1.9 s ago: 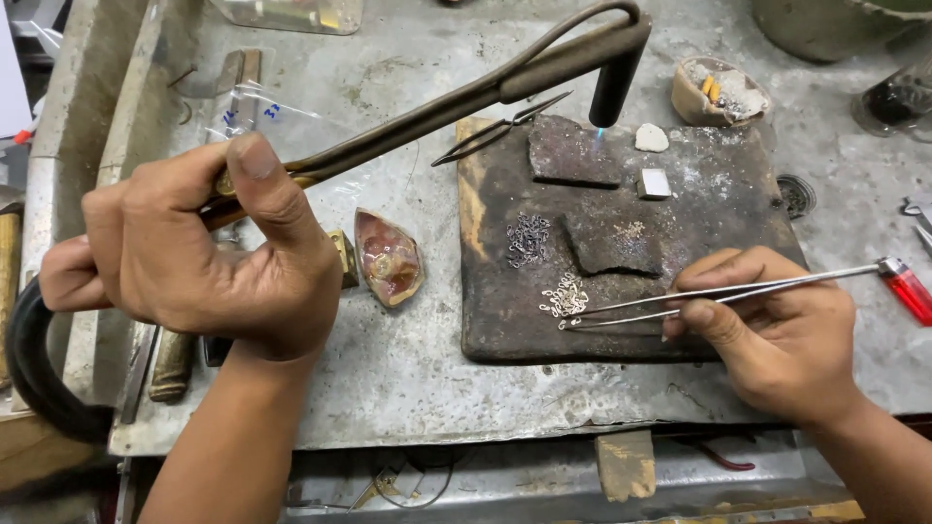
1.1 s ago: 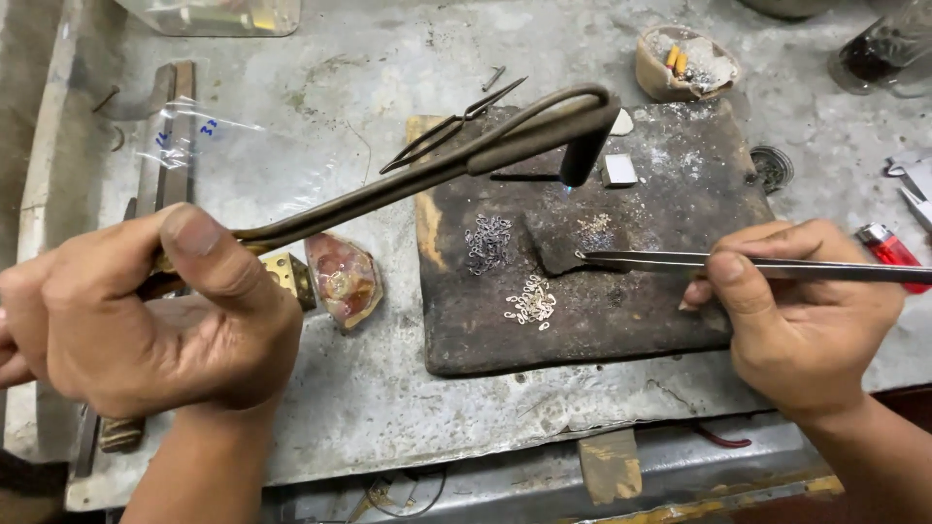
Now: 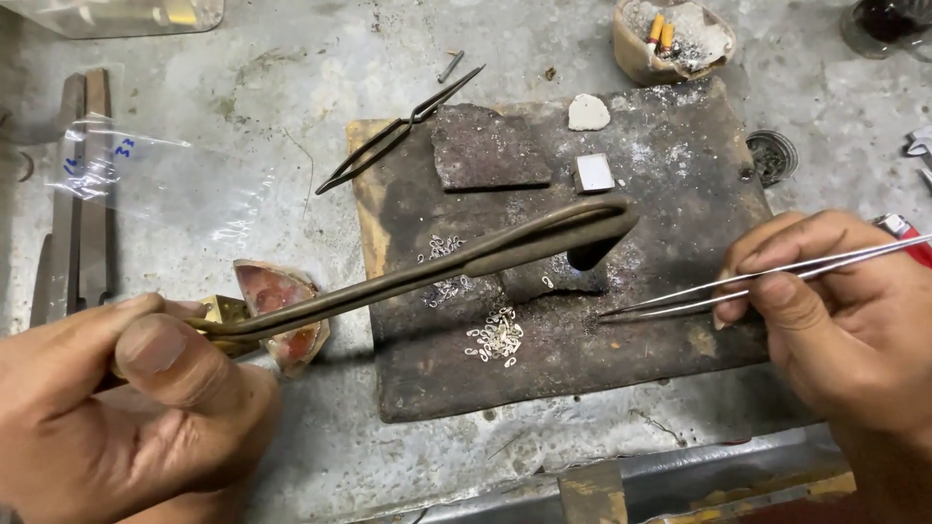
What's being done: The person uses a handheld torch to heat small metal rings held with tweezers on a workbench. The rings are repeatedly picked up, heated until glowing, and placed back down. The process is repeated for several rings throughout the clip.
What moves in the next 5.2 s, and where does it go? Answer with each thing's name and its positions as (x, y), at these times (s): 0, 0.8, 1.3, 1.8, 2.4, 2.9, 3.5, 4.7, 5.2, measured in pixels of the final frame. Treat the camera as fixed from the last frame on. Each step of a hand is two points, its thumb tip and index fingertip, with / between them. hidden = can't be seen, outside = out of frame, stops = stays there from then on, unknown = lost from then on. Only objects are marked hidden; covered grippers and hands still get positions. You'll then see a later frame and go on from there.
handheld gas torch: (349, 297) (351, 291) (362, 308) (370, 318) (364, 308) (346, 323) (356, 316) (361, 315) (384, 322)
long steel tweezers: (772, 277) (774, 279) (771, 225) (752, 206) (753, 185) (751, 215) (748, 219) (756, 221) (757, 244)
left hand: (154, 296)/(218, 353) (142, 296)/(181, 398) (173, 311)/(209, 356) (217, 324)/(211, 309) (189, 317)/(173, 307) (119, 345)/(113, 334) (168, 323)/(144, 318) (185, 326)/(158, 315) (218, 331)/(184, 318)
right hand: (763, 281)/(756, 272) (762, 278)/(755, 274) (751, 224)/(743, 234) (724, 205)/(718, 237) (746, 175)/(735, 196) (728, 222)/(731, 216) (740, 223)/(737, 220) (769, 216)/(756, 209) (753, 242)/(761, 232)

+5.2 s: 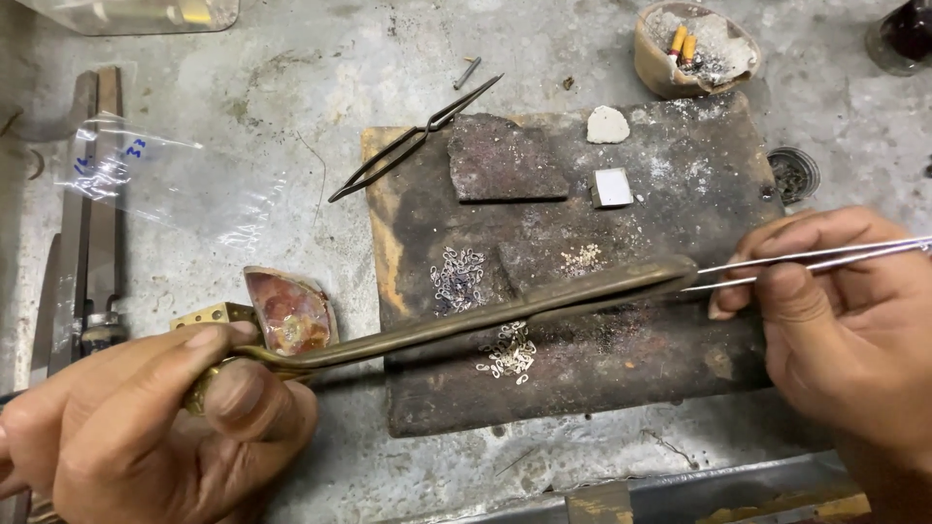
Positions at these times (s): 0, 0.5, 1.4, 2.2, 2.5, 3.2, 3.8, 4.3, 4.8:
handheld gas torch: (396, 339) (395, 339) (390, 340) (390, 332) (389, 333) (388, 333) (340, 314) (340, 313) (350, 311)
long steel tweezers: (779, 268) (777, 272) (778, 269) (783, 265) (782, 265) (784, 264) (815, 140) (808, 148) (808, 150)
left hand: (228, 347)/(194, 332) (205, 348)/(196, 334) (185, 357)/(166, 342) (200, 348)/(176, 340) (201, 345)/(180, 337) (195, 349)/(173, 335) (71, 370)/(111, 327) (63, 366)/(135, 327) (99, 341)/(106, 319)
right hand: (775, 265)/(783, 255) (755, 279)/(767, 263) (753, 277)/(764, 263) (749, 270)/(768, 258) (750, 267)/(769, 256) (754, 261)/(772, 255) (750, 150)/(753, 149) (738, 151)/(746, 151) (742, 153)/(752, 153)

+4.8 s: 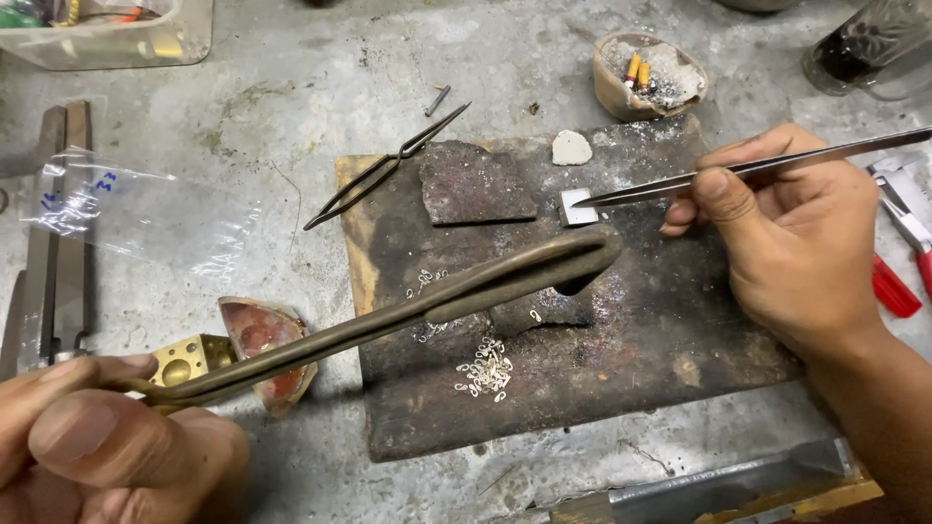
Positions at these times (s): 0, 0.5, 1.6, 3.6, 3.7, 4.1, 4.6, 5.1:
handheld gas torch: (328, 339) (367, 358) (382, 371) (353, 372) (320, 361) (323, 358) (338, 356) (340, 357)
long steel tweezers: (751, 170) (734, 215) (727, 223) (731, 223) (742, 235) (654, 423) (636, 418) (639, 409)
left hand: (70, 384)/(77, 360) (165, 389)/(138, 381) (174, 374)/(225, 405) (145, 397)/(200, 352) (104, 382)/(97, 392) (92, 384)/(121, 374) (122, 384)/(123, 376) (116, 395)/(92, 392)
right hand: (694, 174)/(703, 174) (691, 226)/(691, 240) (679, 235)/(686, 244) (684, 237)/(688, 245) (698, 254)/(711, 253) (676, 465)/(665, 421) (666, 456)/(643, 404) (697, 458)/(654, 400)

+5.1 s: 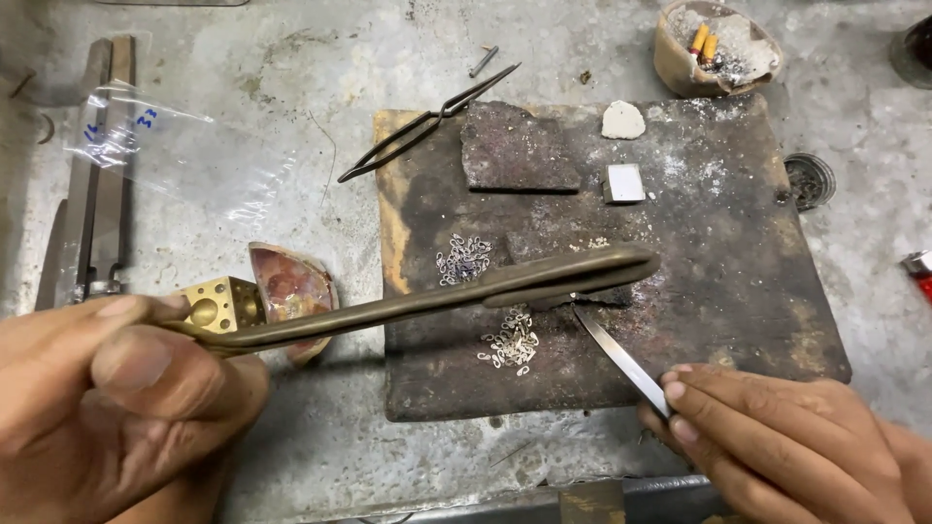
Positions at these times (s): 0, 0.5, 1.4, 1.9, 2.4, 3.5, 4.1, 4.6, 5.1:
left hand: (153, 322)/(130, 316) (124, 328)/(114, 314) (137, 334)/(123, 311) (127, 325)/(119, 315) (135, 333)/(116, 317) (131, 330)/(114, 313) (150, 319)/(144, 314) (131, 305)/(188, 359) (144, 305)/(184, 374)
right hand: (720, 459)/(679, 396) (677, 419)/(631, 358) (725, 442)/(675, 401) (703, 452)/(675, 398) (724, 455)/(678, 405) (721, 456)/(682, 398) (712, 460)/(668, 401) stops

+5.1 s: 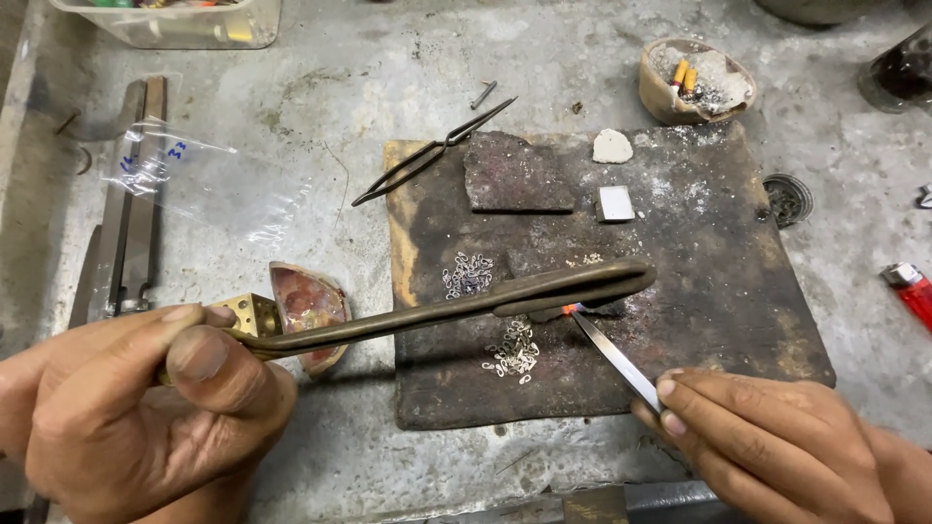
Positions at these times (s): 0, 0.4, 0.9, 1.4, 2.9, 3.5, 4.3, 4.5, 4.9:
handheld gas torch: (393, 320) (395, 319) (394, 328) (392, 323) (285, 232) (264, 232) (159, 295) (200, 285) (247, 263)
long steel tweezers: (658, 403) (658, 404) (658, 404) (657, 402) (654, 402) (656, 423) (700, 415) (730, 352) (721, 354)
left hand: (191, 312)/(220, 377) (187, 311)/(227, 365) (189, 320)/(211, 342) (178, 312)/(216, 356) (24, 295)/(112, 327) (27, 286)/(98, 302) outside/(34, 315) outside/(72, 309) (34, 292)/(103, 310)
right hand: (704, 466)/(670, 407) (693, 469)/(665, 413) (697, 468)/(662, 418) (693, 458)/(664, 415) (689, 459)/(666, 401) (680, 479)/(672, 438) (628, 403)/(655, 374) (685, 360)/(686, 341) (665, 359)/(676, 350)

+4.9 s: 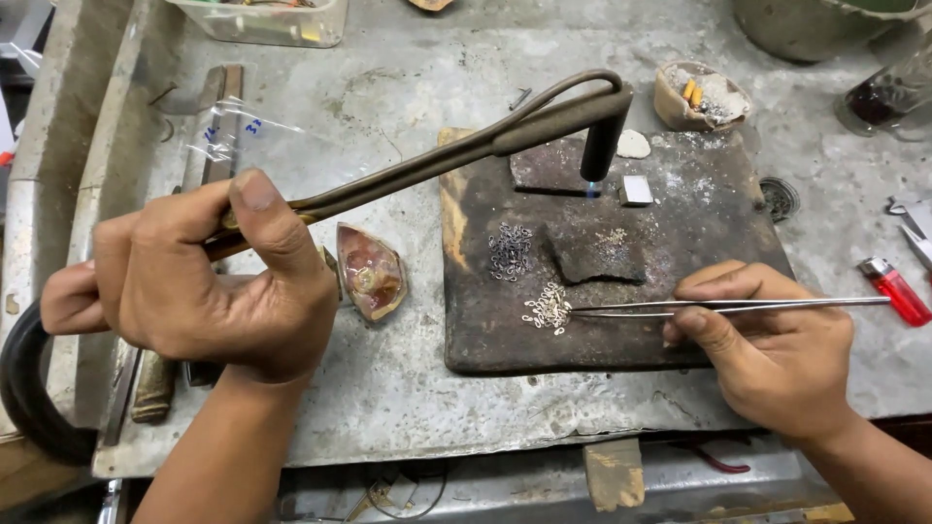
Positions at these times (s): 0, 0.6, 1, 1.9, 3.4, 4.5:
handheld gas torch: (371, 185) (407, 233) (428, 244) (427, 227) (440, 232) (450, 245)
long steel tweezers: (731, 306) (758, 217) (755, 223) (750, 230) (777, 221) (796, 265)
small metal ring: (566, 309) (605, 270) (600, 264) stops
left hand: (235, 179)/(255, 213) (289, 215)/(303, 235) (322, 213)/(329, 231) (294, 193)/(301, 293) (304, 203)/(315, 274) (332, 212)/(339, 269)
right hand: (683, 312)/(692, 306) (730, 219)/(721, 229) (735, 230)/(722, 220) (729, 239)/(720, 226) (766, 231)/(763, 216) (767, 271)/(761, 268)

